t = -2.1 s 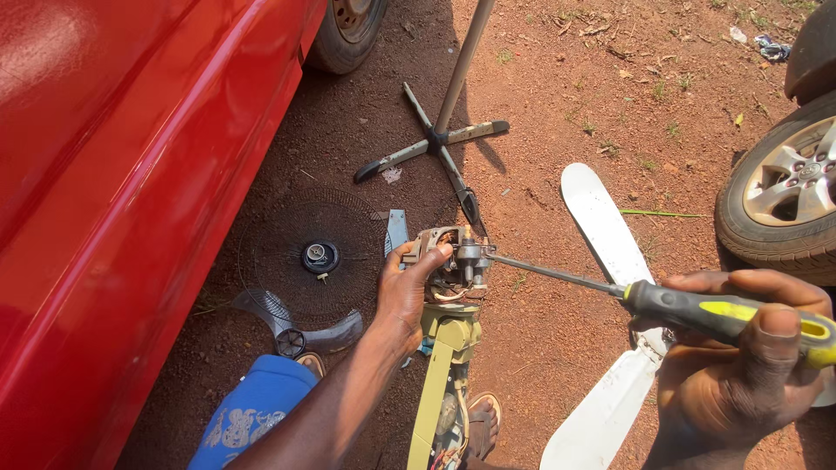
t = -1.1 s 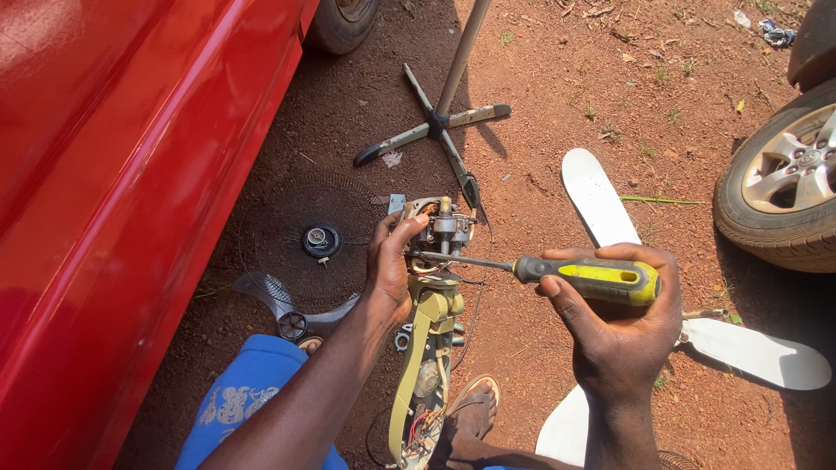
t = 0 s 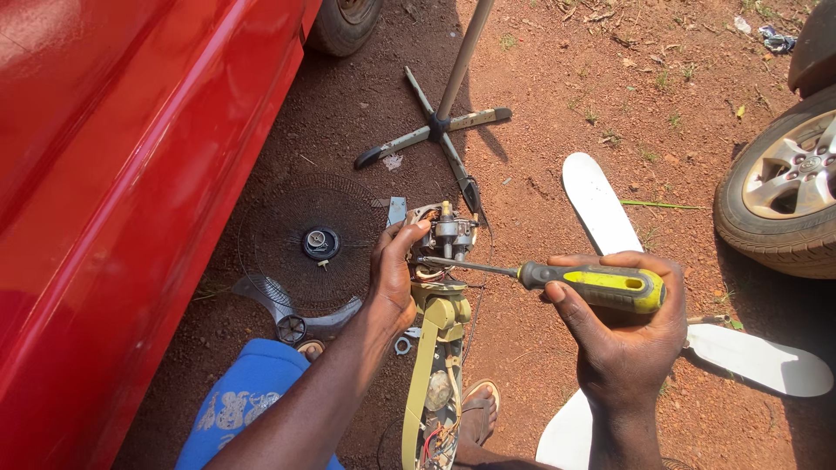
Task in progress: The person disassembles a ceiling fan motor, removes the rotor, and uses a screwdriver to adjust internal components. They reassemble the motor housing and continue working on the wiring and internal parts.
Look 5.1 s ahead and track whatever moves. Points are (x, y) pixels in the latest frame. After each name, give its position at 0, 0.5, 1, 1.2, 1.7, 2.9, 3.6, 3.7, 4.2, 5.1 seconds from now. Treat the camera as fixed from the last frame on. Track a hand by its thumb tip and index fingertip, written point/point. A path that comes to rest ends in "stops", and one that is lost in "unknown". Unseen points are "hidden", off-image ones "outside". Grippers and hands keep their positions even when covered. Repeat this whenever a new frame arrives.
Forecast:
yellow and black screwdriver: (549, 275) (543, 281) (543, 277) (548, 280) (544, 280) (541, 278) (551, 282) (544, 285) (540, 291) (538, 276)
left hand: (420, 226)/(412, 222) (429, 232)/(410, 224) (428, 236)/(406, 232) (433, 241)/(414, 234) (436, 240)/(414, 233) (431, 238)/(408, 232) (432, 240)/(410, 234) (436, 240)/(415, 233) (427, 242)/(406, 235) (428, 238)/(407, 234)
right hand: (555, 285)/(607, 256) (537, 290)/(630, 261) (562, 285)/(619, 237) (563, 279)/(626, 230) (561, 276)/(607, 247) (564, 279)/(604, 253) (571, 281)/(603, 265) (579, 275)/(603, 270) (556, 302)/(578, 268) (559, 271)/(590, 256)

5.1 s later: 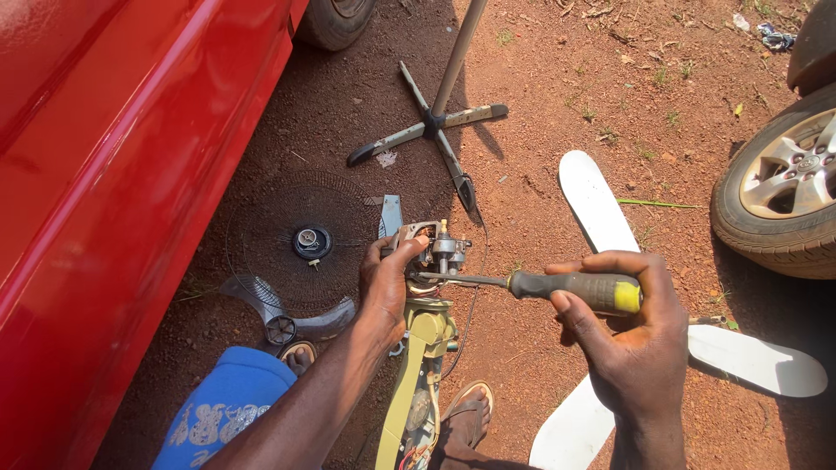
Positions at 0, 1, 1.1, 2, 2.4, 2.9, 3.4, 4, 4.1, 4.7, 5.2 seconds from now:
yellow and black screwdriver: (536, 285) (533, 283) (533, 284) (538, 280) (532, 279) (538, 283) (538, 283) (520, 299) (519, 294) (523, 288) (525, 292)
fan motor assembly with olive-green neck housing: (428, 326) (445, 343) (445, 343) (439, 334) (438, 336) stops
left hand: (422, 242)/(400, 236) (439, 251)/(442, 256) (438, 252)/(441, 258) (431, 248)/(414, 249) (431, 249)/(414, 247) (431, 249)/(427, 252) (425, 247)/(409, 247) stops
right hand: (558, 280)/(591, 263) (543, 291)/(575, 260) (541, 284)/(577, 259) (518, 287)/(547, 252) (504, 293)/(521, 263) (519, 288)/(561, 232) (545, 278)/(622, 234) (542, 285)/(597, 235) (540, 283)/(604, 233) (549, 283)/(645, 219) (538, 297)/(622, 221)

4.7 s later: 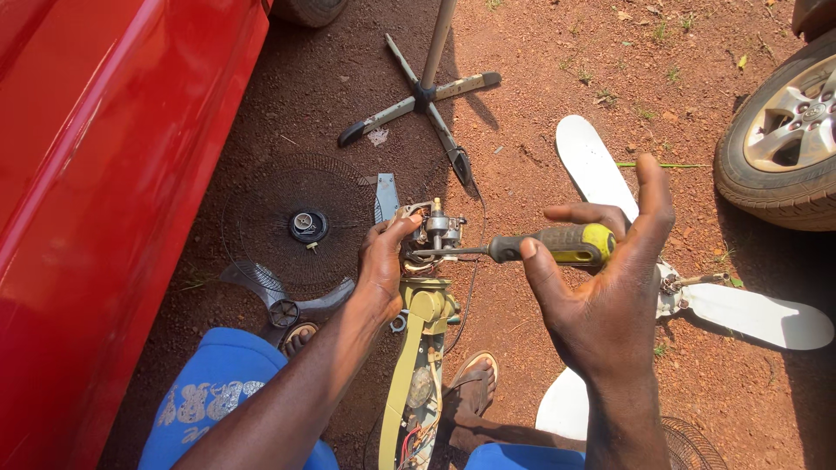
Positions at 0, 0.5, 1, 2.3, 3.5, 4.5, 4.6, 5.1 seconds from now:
yellow and black screwdriver: (515, 248) (518, 253) (515, 251) (522, 256) (521, 253) (531, 253) (534, 262) (524, 263)
right hand: (540, 241)/(637, 170) (531, 258)/(615, 175) (531, 244)/(589, 190) (534, 253)/(592, 182) (543, 253)/(578, 212) (547, 262)/(591, 206) (553, 255)/(596, 206) (534, 279)/(627, 167)

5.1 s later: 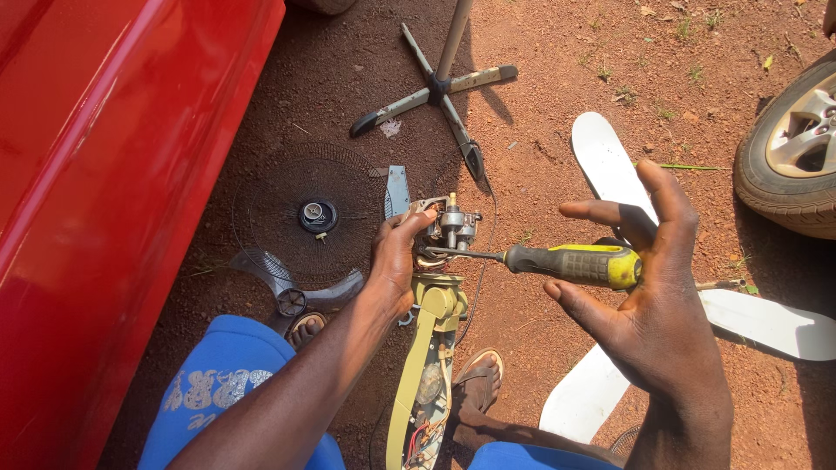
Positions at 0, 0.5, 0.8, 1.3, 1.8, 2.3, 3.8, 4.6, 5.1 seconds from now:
yellow and black screwdriver: (536, 261) (534, 246) (529, 249) (532, 246) (532, 259) (534, 249) (700, 239) (530, 280) (463, 313)
fan motor assembly with olive-green neck housing: (439, 303) (435, 303) (433, 301) (435, 302) (437, 303) (434, 300) (441, 303) (405, 298) (427, 342)
left hand: (430, 213)/(414, 215) (428, 213)/(414, 214) (426, 212)/(413, 212) (428, 214)/(415, 215) (433, 214)/(418, 213) (431, 214)/(413, 213) (432, 211)/(410, 210) (376, 192)/(409, 184) (389, 257)/(424, 258)
right hand: (546, 278)/(648, 164) (555, 243)/(604, 199) (547, 244)/(587, 219) (557, 242)/(588, 208) (570, 233)/(610, 196) (555, 254)/(606, 186) (808, 251)/(787, 240) (527, 261)/(511, 244) (459, 274)/(442, 272)

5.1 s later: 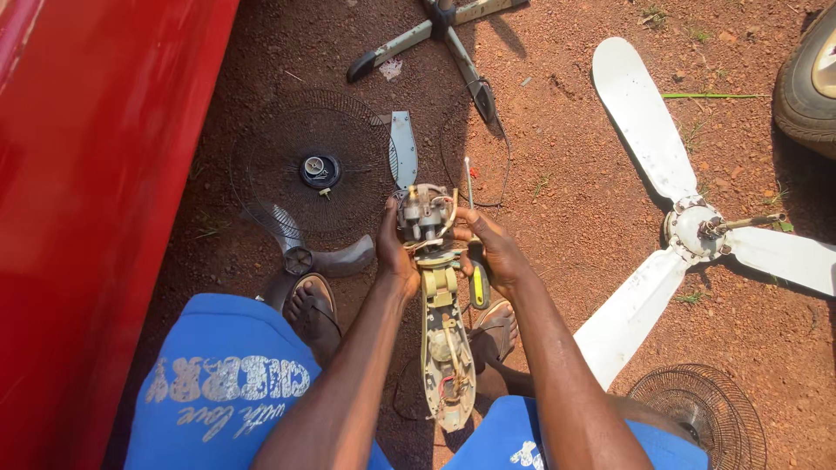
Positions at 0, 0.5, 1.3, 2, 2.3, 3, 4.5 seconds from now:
yellow and black screwdriver: (475, 255) (406, 211) (345, 194) (433, 201) (517, 258) (611, 221) (524, 193)
fan motor assembly with olive-green neck housing: (439, 287) (390, 338) (343, 277) (381, 261) (456, 274) (455, 228) (444, 232)
left hand: (391, 201)/(429, 199) (384, 278)/(389, 279) (292, 239)/(310, 233) (314, 183)/(352, 179) (411, 176)/(437, 179) (447, 135)/(420, 87) (437, 145)/(418, 122)
right hand: (468, 212)/(450, 214) (405, 190)/(401, 186) (324, 183)/(325, 184) (417, 168)/(414, 167) (487, 236)/(476, 223) (558, 191)/(543, 189) (486, 192)/(485, 188)

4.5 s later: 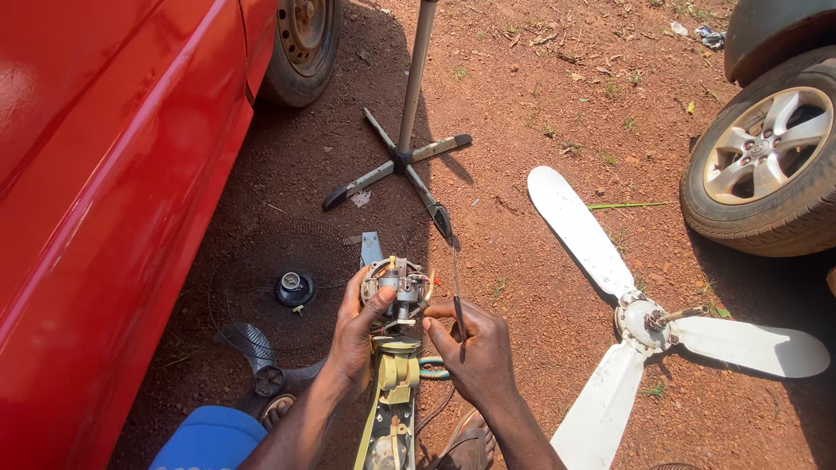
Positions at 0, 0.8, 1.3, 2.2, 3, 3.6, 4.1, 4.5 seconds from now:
yellow and black screwdriver: (461, 324) (543, 351) (467, 293) (511, 318) (515, 314) (511, 313) (531, 300) (518, 308)
fan motor assembly with olive-green neck housing: (397, 360) (374, 350) (366, 327) (387, 354) (396, 359) stops
left hand: (386, 291)/(376, 264) (344, 270)/(358, 271) (337, 255)/(348, 254) (382, 282)/(360, 259) (394, 285)/(377, 264) (393, 288)/(373, 268) stops
right hand: (431, 324)/(430, 320) (543, 294)/(518, 288) (444, 334)/(478, 276) (542, 334)/(581, 296) (546, 323)/(583, 291) (543, 321)/(581, 291) (584, 297)/(607, 279) (556, 310)/(588, 285)

